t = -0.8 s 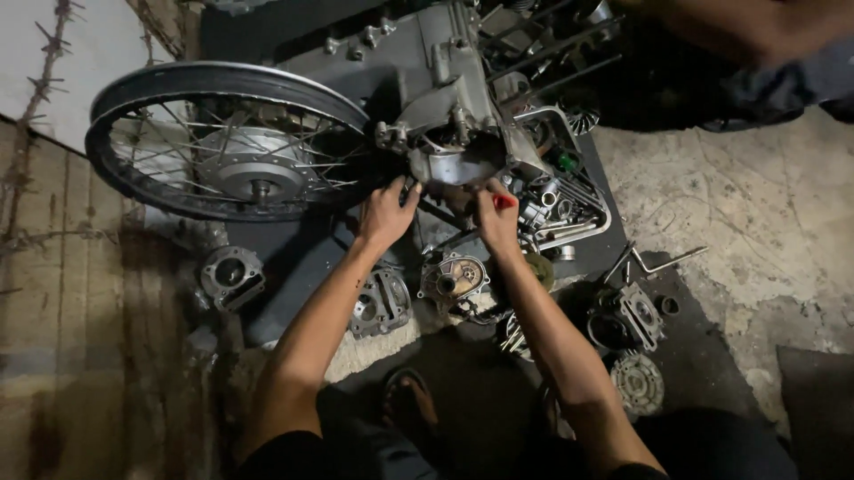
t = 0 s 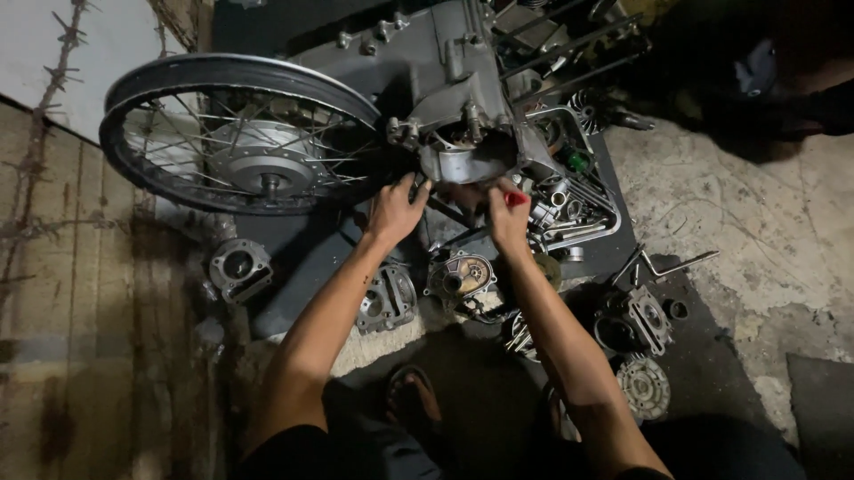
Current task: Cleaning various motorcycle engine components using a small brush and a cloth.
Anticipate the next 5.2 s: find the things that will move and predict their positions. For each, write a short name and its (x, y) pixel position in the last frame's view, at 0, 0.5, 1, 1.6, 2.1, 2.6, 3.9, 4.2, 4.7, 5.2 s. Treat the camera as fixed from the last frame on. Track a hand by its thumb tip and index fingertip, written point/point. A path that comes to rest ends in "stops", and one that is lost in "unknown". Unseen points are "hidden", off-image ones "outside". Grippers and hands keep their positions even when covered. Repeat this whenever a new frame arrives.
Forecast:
small brush with red-tipped handle: (492, 196) (487, 183) (491, 192) (504, 184) (496, 198) (513, 197) (496, 217) (488, 218) (475, 216) (468, 227)
right hand: (489, 189)/(484, 192) (486, 183)/(480, 188) (482, 187)/(481, 190) (496, 181)/(498, 181) (487, 197)/(484, 194) (506, 193)/(501, 188) (490, 209)/(491, 224) (478, 220)/(481, 239) (465, 224)/(474, 231) (468, 247)/(482, 239)

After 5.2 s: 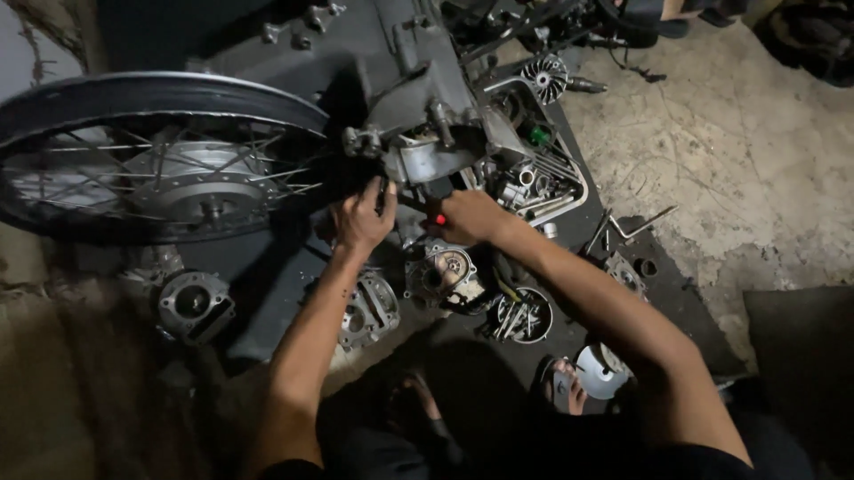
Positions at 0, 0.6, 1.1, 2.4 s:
small brush with red-tipped handle: (435, 212) (468, 197) (473, 194) (446, 201)
left hand: (390, 186)/(381, 180) (396, 184)/(385, 177) (391, 183)/(382, 177) (386, 187)/(356, 192)
right hand: (439, 233)/(451, 222) (465, 217)/(475, 209) (463, 211)/(468, 206) (442, 205)/(432, 205)

